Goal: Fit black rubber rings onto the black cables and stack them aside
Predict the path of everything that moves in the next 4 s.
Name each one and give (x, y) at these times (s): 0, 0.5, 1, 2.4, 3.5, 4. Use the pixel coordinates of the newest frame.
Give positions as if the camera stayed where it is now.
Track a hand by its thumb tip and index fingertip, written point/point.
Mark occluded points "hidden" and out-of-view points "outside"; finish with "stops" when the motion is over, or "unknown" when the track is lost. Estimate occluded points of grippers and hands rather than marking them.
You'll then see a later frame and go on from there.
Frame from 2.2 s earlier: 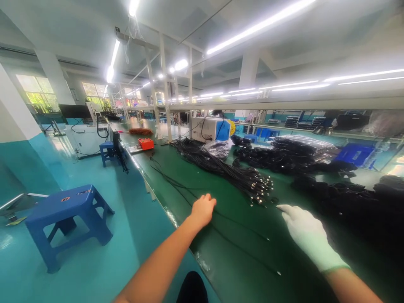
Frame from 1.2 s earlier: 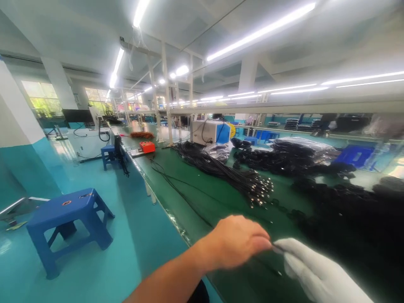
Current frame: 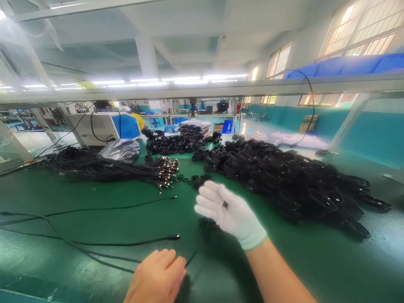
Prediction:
black cable with metal plugs: (189, 261) (185, 248) (200, 231) (195, 243) (193, 235) (177, 263)
left hand: (178, 266)/(178, 276) (180, 218)/(181, 226) (181, 255)/(181, 264) (169, 236)/(174, 240) (167, 255)/(171, 262) (175, 250)/(170, 251)
right hand: (218, 184)/(212, 191) (185, 245)/(162, 253) (198, 210)/(191, 214) (192, 224)/(178, 217) (190, 215)/(183, 208) (169, 258)/(157, 258)

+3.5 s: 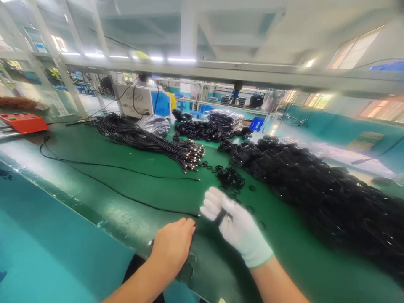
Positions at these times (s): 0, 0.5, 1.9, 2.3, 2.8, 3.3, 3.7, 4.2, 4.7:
black cable with metal plugs: (220, 218) (206, 237) (206, 238) (209, 252) (211, 263) (217, 240) (220, 231) (218, 230) (220, 222)
black rubber ring: hidden hidden (213, 235) (219, 246) (223, 242) (227, 238) (228, 218) (225, 221) hidden
left hand: (191, 227)/(192, 234) (203, 225)/(198, 224) (204, 232)/(201, 229) (199, 239)/(210, 237) (206, 241)/(221, 243) (206, 227)/(224, 231) (213, 214)/(216, 216) (210, 220)/(215, 215) (216, 239)/(214, 239)
right hand: (224, 199)/(214, 191) (202, 230)/(189, 226) (203, 260)/(198, 284) (204, 281)/outside (212, 256)/(197, 281) (204, 269)/(197, 225) (217, 230)/(204, 225) (213, 231)/(203, 230) (217, 215)/(213, 223)

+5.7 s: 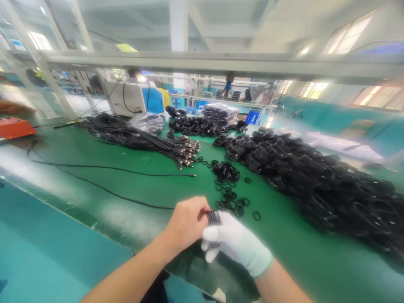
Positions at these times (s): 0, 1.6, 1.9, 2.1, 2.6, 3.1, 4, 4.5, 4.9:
black cable with metal plugs: (213, 221) (239, 208) (230, 208) (232, 202) (216, 215) (233, 212) (218, 211) (213, 207) (215, 201)
left hand: (203, 216)/(209, 218) (207, 205)/(205, 211) (206, 232)/(208, 230) (209, 226)/(215, 208) (218, 239)/(217, 215) (210, 216)/(210, 223) (212, 199)/(221, 196) (212, 199)/(217, 193) (212, 198)/(212, 201)
right hand: (203, 235)/(200, 228) (238, 224)/(221, 207) (223, 220)/(217, 206) (220, 213)/(219, 196) unknown

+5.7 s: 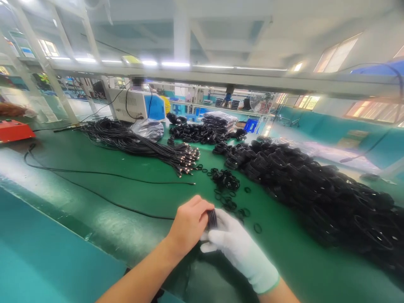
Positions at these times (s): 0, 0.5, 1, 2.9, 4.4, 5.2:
black cable with metal plugs: (211, 221) (218, 229) (221, 214) hidden hidden hidden
black cable with metal plugs: (112, 174) (112, 174) (112, 174) (112, 174) (216, 231) (232, 233)
left hand: (202, 213)/(215, 211) (208, 224)/(220, 206) (199, 194)/(199, 190) (164, 207)/(163, 206) (198, 231)/(199, 235) unknown
right hand: (209, 234)/(203, 213) (226, 218)/(202, 233) (220, 223)/(214, 210) (201, 230)/(203, 217) (264, 187)/(256, 184) (234, 215)/(217, 215)

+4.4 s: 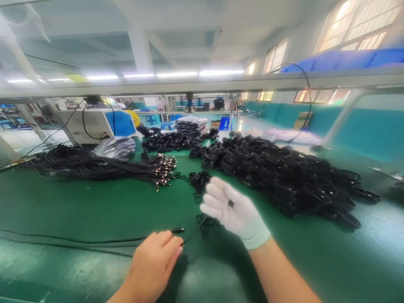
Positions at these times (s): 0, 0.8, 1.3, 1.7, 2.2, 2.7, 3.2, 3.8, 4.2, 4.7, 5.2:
black cable with metal plugs: (187, 241) (199, 238) (193, 251) (201, 233) (191, 253) (199, 233) (186, 258) (195, 232) (197, 226) (182, 254) (183, 265)
black rubber ring: hidden (204, 215) (197, 229) (206, 214) (195, 232) (193, 234) (191, 235) (189, 235) (188, 234) (187, 234) (187, 241)
right hand: (225, 184)/(217, 183) (197, 220)/(184, 224) (188, 245)/(170, 247) (196, 222)/(193, 223) (185, 249)/(169, 251) (196, 214)/(185, 207) (178, 252)/(170, 249) (196, 213)/(187, 204) (199, 205)/(192, 198) (176, 246)/(165, 247) (183, 253)/(174, 260)

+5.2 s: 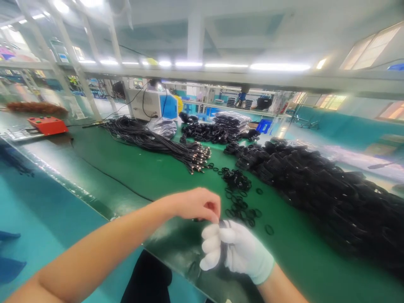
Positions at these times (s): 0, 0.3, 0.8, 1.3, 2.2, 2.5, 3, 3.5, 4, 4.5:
black cable with metal plugs: (223, 242) (220, 237) (224, 225) (225, 236) (230, 250) (222, 235) (229, 224) (228, 225) (225, 225) (228, 220)
black rubber ring: (229, 224) (227, 222) (232, 220) (235, 233) (238, 232) (239, 231) (239, 223) (237, 213) hidden hidden
left hand: (218, 221)/(217, 219) (215, 218)/(214, 218) (213, 218)/(219, 218) (215, 229)/(221, 228) (222, 231)/(239, 232) (215, 220)/(230, 224) (218, 215)/(235, 218) (219, 210)/(223, 212) (218, 215)/(219, 212) (221, 235)/(219, 237)
right hand: (225, 232)/(213, 234) (220, 232)/(206, 232) (223, 237)/(212, 249) (221, 260)/(212, 276) (230, 247)/(215, 275) (234, 239)/(233, 201) (221, 243)/(211, 214) (224, 224)/(212, 219) (218, 227)/(211, 226) (223, 212)/(219, 218)

